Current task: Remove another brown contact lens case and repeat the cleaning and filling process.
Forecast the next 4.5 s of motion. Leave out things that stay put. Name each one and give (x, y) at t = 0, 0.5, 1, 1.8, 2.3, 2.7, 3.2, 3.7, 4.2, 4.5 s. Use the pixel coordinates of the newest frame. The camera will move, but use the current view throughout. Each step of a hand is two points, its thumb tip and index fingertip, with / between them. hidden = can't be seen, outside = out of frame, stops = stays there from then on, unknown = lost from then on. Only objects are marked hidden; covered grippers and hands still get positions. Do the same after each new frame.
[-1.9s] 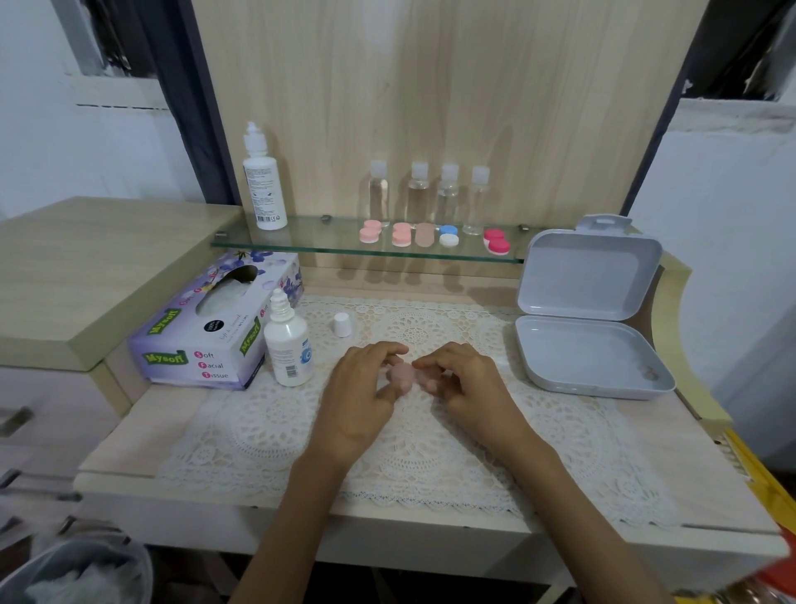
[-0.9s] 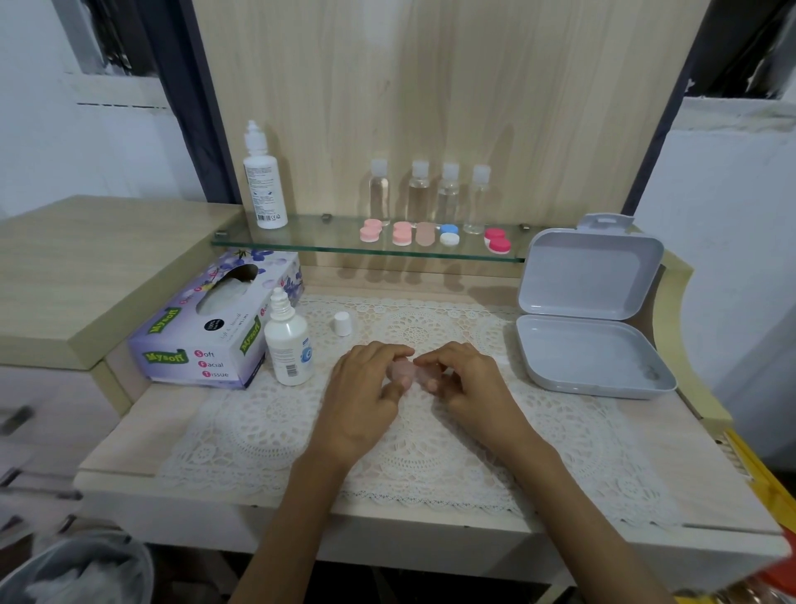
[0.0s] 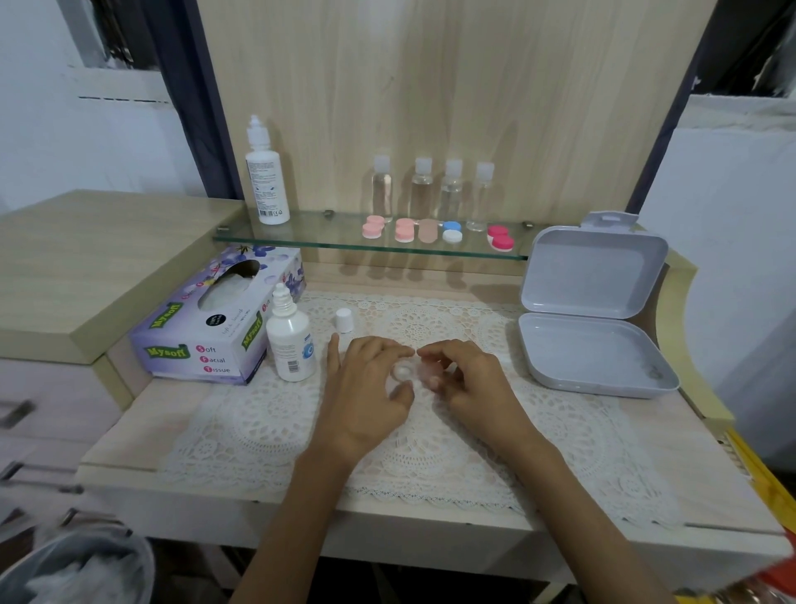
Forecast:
brown lens case cap: (429, 370) (428, 370) (428, 371) (428, 371) (430, 371) (429, 371) (435, 363) (445, 361) hidden hidden
left hand: (406, 379)/(413, 349) (412, 369)/(413, 353) (409, 368)/(413, 353) (410, 371)/(413, 354) (407, 372)/(412, 354) (409, 370)/(411, 353) (409, 370)/(412, 353) (411, 372)/(413, 354) (407, 364)/(402, 326) (404, 363)/(394, 329)
right hand: (430, 376)/(416, 351) (414, 377)/(424, 359) (422, 377)/(420, 360) (410, 382)/(423, 350) (423, 382)/(419, 342) (429, 382)/(419, 337) (445, 376)/(421, 342) (443, 361)/(426, 350) (426, 371)/(430, 359) (430, 364)/(435, 352)

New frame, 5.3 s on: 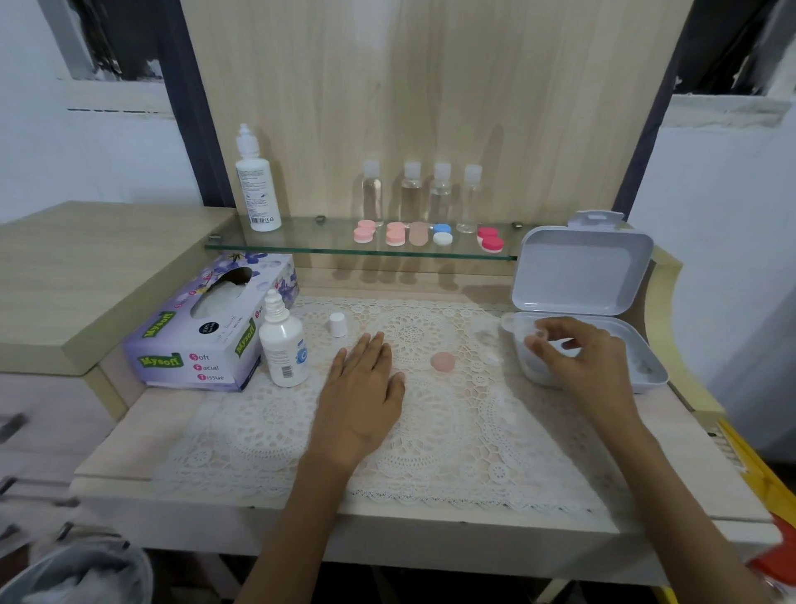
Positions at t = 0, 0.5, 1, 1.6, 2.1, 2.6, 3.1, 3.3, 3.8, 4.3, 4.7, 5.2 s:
clear contact lens case base: (522, 326) (574, 340) (572, 341) (574, 336) (442, 359) (403, 377) stops
white tissue: hidden hidden hidden hidden hidden hidden hidden hidden hidden hidden (212, 247) (337, 259)
left hand: (397, 366)/(387, 331) (399, 365)/(387, 333) (399, 365)/(387, 333) (399, 365)/(387, 332) (412, 375)/(401, 340) (405, 381)/(407, 365) (366, 304)/(380, 286) (265, 232)/(280, 217) (228, 293)/(227, 293) (211, 280)/(221, 280) (175, 234)/(171, 226) (313, 263)/(330, 224)
right hand: (530, 331)/(534, 325) (570, 351)/(568, 325) (578, 352)/(565, 328) (561, 343)/(569, 319) (456, 349)/(459, 335) (413, 384)/(417, 362) (416, 380)/(414, 363) stops

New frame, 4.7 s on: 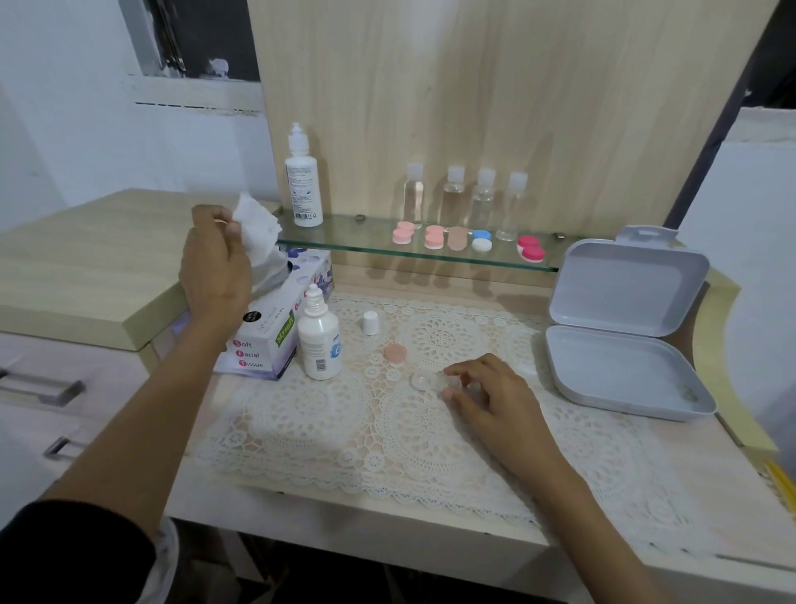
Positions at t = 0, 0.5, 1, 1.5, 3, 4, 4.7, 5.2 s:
clear contact lens case base: (432, 382) (431, 382) (448, 385) (445, 386) (444, 385) (437, 384) stops
white tissue: (259, 239) (382, 258) (426, 380) (429, 380) (428, 377) (416, 370) (438, 374) (479, 378)
left hand: (227, 224)/(224, 217) (357, 261)/(379, 225) (416, 369)/(429, 366) (430, 386)/(423, 386) (434, 386)/(422, 383) (419, 375)/(416, 373) (432, 376)/(435, 366) (424, 375)/(431, 361)
right hand: (447, 383)/(442, 368) (446, 383)/(443, 368) (445, 385)/(444, 369) (444, 384)/(444, 365) (445, 387)/(446, 365) (447, 389)/(441, 375) (439, 380)/(440, 362) (484, 358)/(497, 351)

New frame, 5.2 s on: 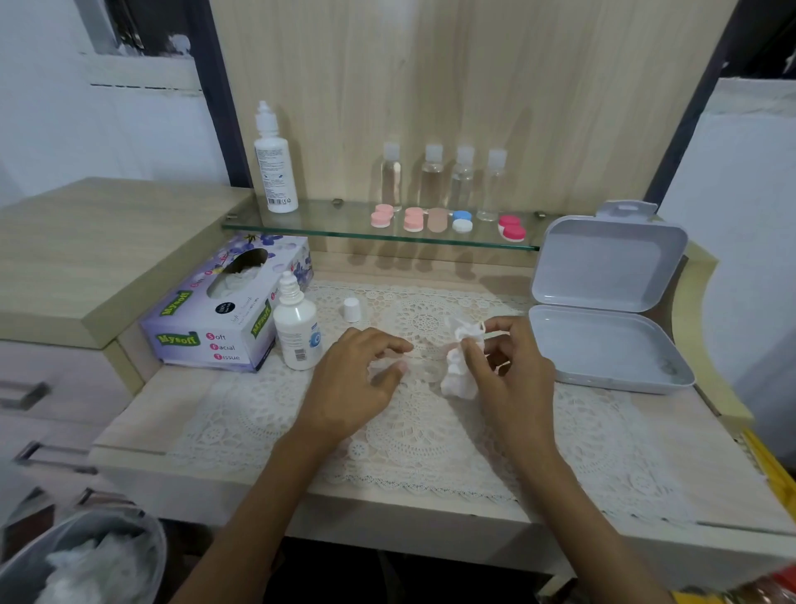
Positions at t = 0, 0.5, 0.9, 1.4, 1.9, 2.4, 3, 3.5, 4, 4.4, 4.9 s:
clear contact lens case base: (417, 367) (413, 371) (411, 372) (409, 370) (410, 372) (412, 371) (409, 373) (410, 372) (410, 370) (409, 366) (266, 396)
white tissue: (461, 361) (434, 375) (431, 375) (430, 371) (433, 374) (450, 366) (435, 374) (433, 370) (459, 365) (452, 371) (322, 383)
left hand: (407, 361)/(413, 346) (417, 373)/(419, 356) (416, 373)/(419, 358) (416, 374)/(420, 357) (416, 375)/(419, 359) (414, 377)/(416, 357) (415, 376)/(417, 358) (416, 377)/(417, 358) (412, 373)/(416, 360) (409, 380)/(406, 340) (236, 420)/(254, 397)
right hand: (466, 340)/(479, 333) (436, 365)/(434, 367) (424, 376)/(425, 371) (423, 376)/(428, 370) (423, 376)/(428, 372) (448, 352)/(444, 349) (430, 376)/(425, 376) (432, 377)/(430, 379) (438, 357)/(442, 354) (441, 358)/(441, 351) (301, 383)/(307, 371)

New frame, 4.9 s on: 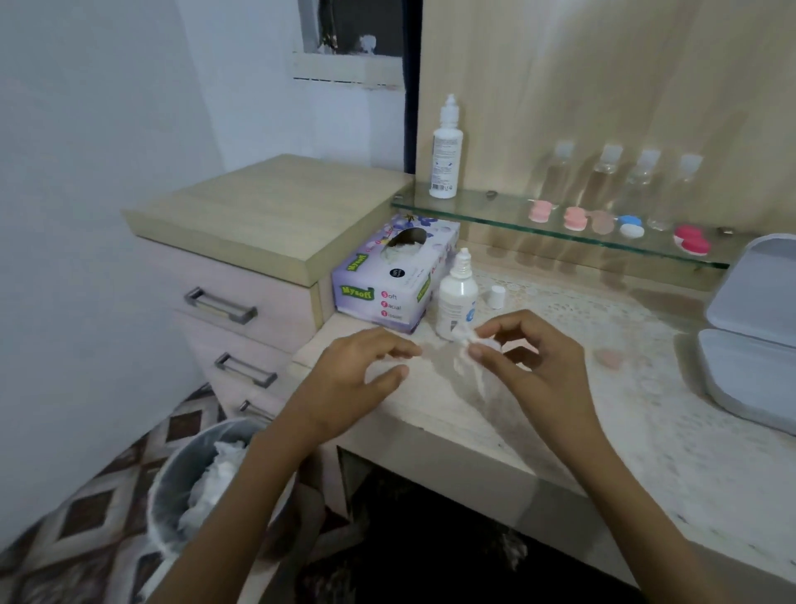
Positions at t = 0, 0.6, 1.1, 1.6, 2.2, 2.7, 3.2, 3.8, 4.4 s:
clear contact lens case base: (430, 354) hidden hidden hidden (261, 358) (483, 355) (562, 363) stops
white tissue: (476, 355) (230, 422) (237, 468) (248, 465) stops
small white solution bottle with blue label: (456, 300) (456, 300) (456, 300) (456, 300) (456, 300) (456, 300) (456, 300) (450, 297) (500, 329)
left hand: (406, 367)/(418, 352) (185, 416)/(200, 408) (181, 468)/(194, 454) (194, 453)/(206, 440) (252, 357)/(268, 345) (470, 356)/(486, 346) (557, 365)/(558, 344) (477, 308)/(447, 261) (518, 349)/(505, 300)
right hand: (472, 347)/(481, 337) (223, 412)/(220, 407) (249, 458)/(237, 454) (233, 444)/(220, 428) (258, 392)/(241, 373) (503, 364)/(494, 348) (570, 373)/(573, 353) stops

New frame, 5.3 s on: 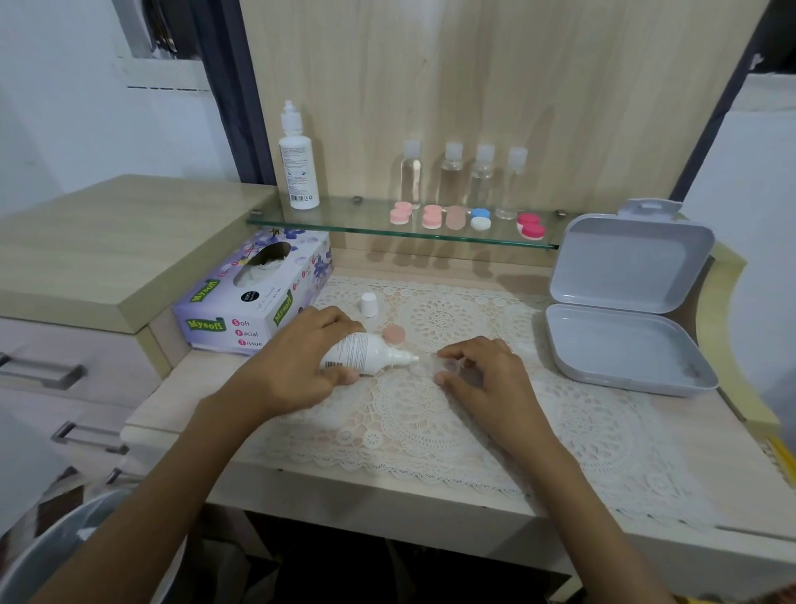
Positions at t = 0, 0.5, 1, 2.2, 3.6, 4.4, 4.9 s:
small white solution bottle with blue label: (363, 354) (366, 348) (366, 348) (396, 343) (398, 342) (326, 323) (318, 320)
left hand: (359, 370)/(365, 321) (357, 364)/(368, 317) (356, 364)/(368, 315) (392, 357)/(405, 313) (390, 356)/(404, 311) (347, 336)/(320, 306) (326, 327)/(287, 286)
right hand: (436, 372)/(436, 354) (436, 372)/(436, 354) (436, 372)/(436, 352) (435, 371)/(449, 316) (435, 370)/(446, 318) (435, 370)/(441, 327) (436, 370)/(436, 351)

